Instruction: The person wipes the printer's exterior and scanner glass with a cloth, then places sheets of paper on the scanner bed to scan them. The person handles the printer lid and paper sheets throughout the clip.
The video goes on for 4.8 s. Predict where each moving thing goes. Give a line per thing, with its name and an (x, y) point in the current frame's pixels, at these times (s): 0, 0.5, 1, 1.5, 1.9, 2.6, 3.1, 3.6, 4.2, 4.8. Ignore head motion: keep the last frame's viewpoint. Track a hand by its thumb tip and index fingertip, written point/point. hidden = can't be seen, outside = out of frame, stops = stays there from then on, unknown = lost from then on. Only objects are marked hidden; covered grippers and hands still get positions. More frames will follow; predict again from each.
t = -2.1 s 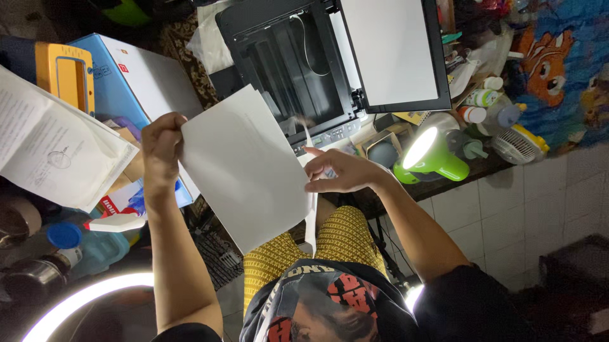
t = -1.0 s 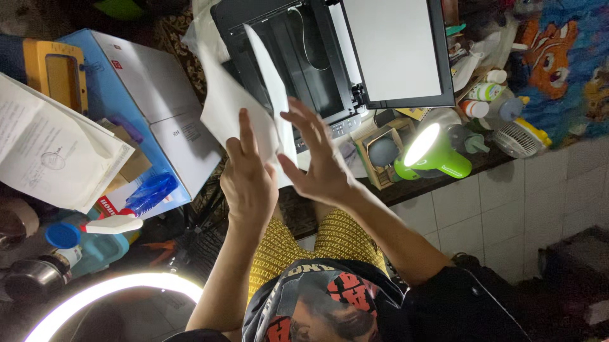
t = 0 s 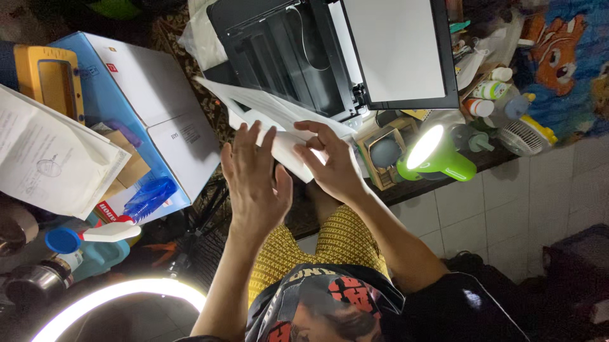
creased white paper document: (278, 123) (278, 135) (280, 137) (280, 145) (285, 90) (285, 71) (281, 66) (279, 64) stops
left hand: (282, 161)/(269, 130) (287, 159)/(283, 156) (291, 156)/(285, 152) (269, 122)/(278, 125) (241, 54)/(207, 40) (264, 88)/(250, 85) (267, 84)/(250, 81) (264, 80)/(249, 75) (269, 80)/(261, 57) (268, 77)/(258, 57)
right hand: (297, 150)/(296, 126) (300, 159)/(297, 141) (304, 157)/(302, 147) (313, 150)/(310, 135) (326, 89)/(326, 93) (309, 73)/(327, 51) (297, 58)/(309, 34) (294, 53)/(302, 30) (290, 54)/(301, 29) (293, 63)/(308, 41)

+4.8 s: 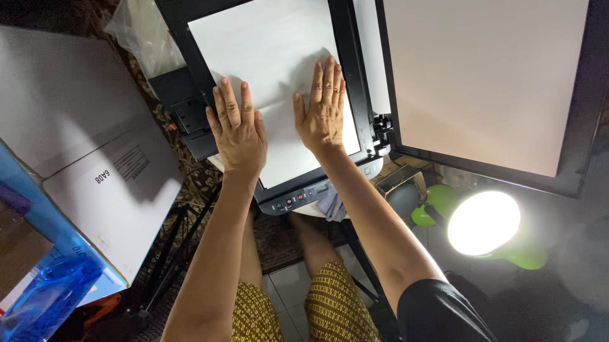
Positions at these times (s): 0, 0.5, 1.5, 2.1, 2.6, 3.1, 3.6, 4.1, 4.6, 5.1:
creased white paper document: (274, 88) (274, 89) (274, 90) (270, 91) (272, 92) (277, 93) (263, 76) (275, 84) (273, 92) (271, 92)
left hand: (258, 113)/(244, 83) (254, 104)/(229, 75) (231, 73)/(183, 45) (250, 113)/(239, 114) (230, 93)/(217, 67) (237, 89)/(209, 68) (225, 85)/(205, 68) (250, 96)/(206, 76) (255, 105)/(222, 79) (258, 101)/(217, 43)
right hand: (297, 92)/(321, 62) (297, 92)/(321, 60) (297, 93)/(321, 63) (299, 95)/(313, 67) (312, 49)/(328, 27) (326, 7)/(327, 20) (319, 68)/(312, 66) (334, 83)/(344, 69) (307, 91)/(323, 60) (308, 90)/(320, 58)

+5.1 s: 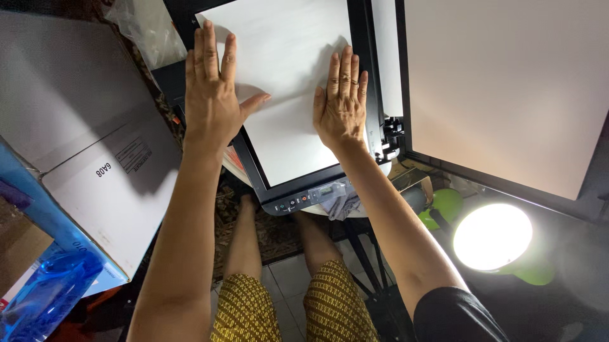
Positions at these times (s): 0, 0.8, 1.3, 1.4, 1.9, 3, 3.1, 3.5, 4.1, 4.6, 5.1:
left hand: (269, 97)/(229, 34) (265, 99)/(225, 25) (264, 109)/(223, 23) (264, 109)/(223, 23) (268, 107)/(223, 24) (262, 99)/(217, 23) (261, 97)/(216, 23) (276, 124)/(259, 86) (289, 144)/(281, 107) (288, 133)/(271, 94) (246, 70)/(220, 31)
right hand: (322, 87)/(336, 54) (318, 97)/(342, 68) (317, 99)/(342, 68) (317, 99)/(342, 69) (323, 113)/(349, 88) (326, 126)/(350, 98) (326, 125)/(350, 98) (352, 125)/(378, 99) (318, 111)/(335, 80) stops

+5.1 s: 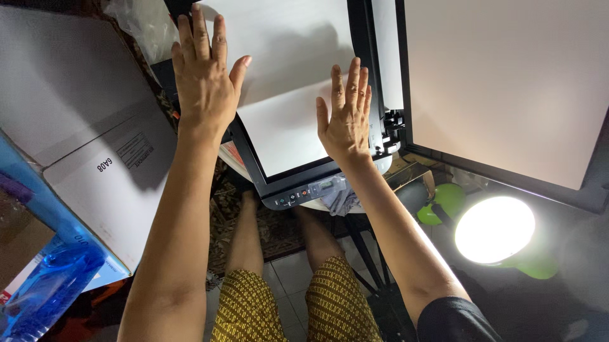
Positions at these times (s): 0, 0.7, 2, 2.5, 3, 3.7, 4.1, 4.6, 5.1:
creased white paper document: (282, 80) (282, 83) (282, 94) (282, 94) (282, 94) (282, 94) (282, 94) (282, 94) hidden
black scanner lid with white backing: (505, 76) (505, 76) (505, 76) (513, 80) (523, 81) (512, 78) (503, 82) (342, 99) (292, 90)
left hand: (245, 57)/(217, 16) (245, 54)/(211, 17) (273, 116)/(242, 69) (269, 156)/(243, 130) (234, 146)/(237, 127) (237, 144)/(239, 128) (229, 144)/(229, 125) (261, 164)/(268, 135) (245, 146)/(234, 135)
right hand: (320, 97)/(335, 64) (330, 112)/(353, 80) (455, 175)/(504, 156) (585, 212)/outside (589, 185)/outside (563, 190)/outside (578, 202)/(608, 186) (341, 227)/(352, 201) (258, 200)/(269, 167)

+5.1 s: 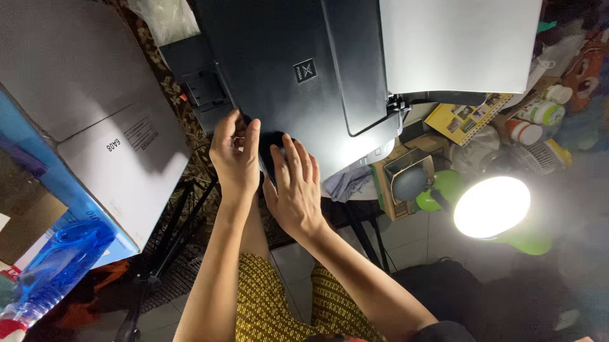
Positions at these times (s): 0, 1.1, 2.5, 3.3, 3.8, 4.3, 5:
grey cloth: (346, 182) (346, 182) (350, 185) (334, 203) (340, 242) (357, 206) (389, 150)
left hand: (255, 123)/(244, 113) (259, 119)/(231, 96) (318, 208)/(321, 190) (331, 219)/(317, 203) (322, 232)/(332, 226) (341, 209)/(335, 198) (329, 180)/(323, 156)
right hand: (266, 176)/(277, 144) (264, 158)/(270, 130) (340, 199)/(354, 190) (341, 225)/(342, 219) (343, 242)/(339, 229) (354, 217)/(360, 202) (378, 176)/(378, 150)

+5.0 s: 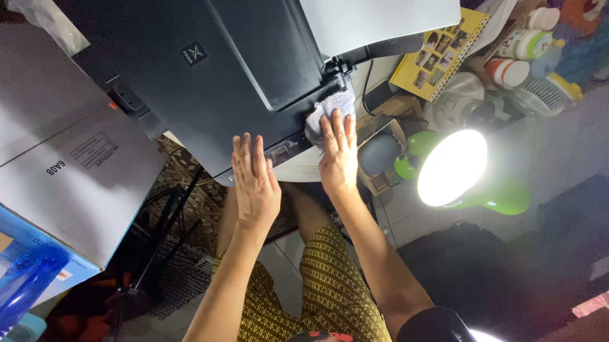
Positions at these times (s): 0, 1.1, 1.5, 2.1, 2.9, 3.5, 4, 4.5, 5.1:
grey cloth: (329, 117) (267, 181) (242, 232) (237, 241) (268, 192) (286, 121) (300, 107) (199, 124) (126, 37)
left hand: (270, 161)/(256, 137) (234, 181)/(222, 161) (215, 204)/(227, 199) (222, 209)/(231, 212) (255, 179)/(262, 171) (239, 153)/(224, 135) (198, 154)/(181, 138) (174, 149)/(154, 132) (119, 115)/(111, 95)
right hand: (330, 147)/(321, 120) (284, 195)/(275, 170) (261, 207)/(256, 215) (248, 174)/(254, 194) (266, 203)/(278, 169) (312, 134)/(293, 123) (320, 125)/(296, 110) (227, 142)/(195, 132) (166, 66)/(113, 51)

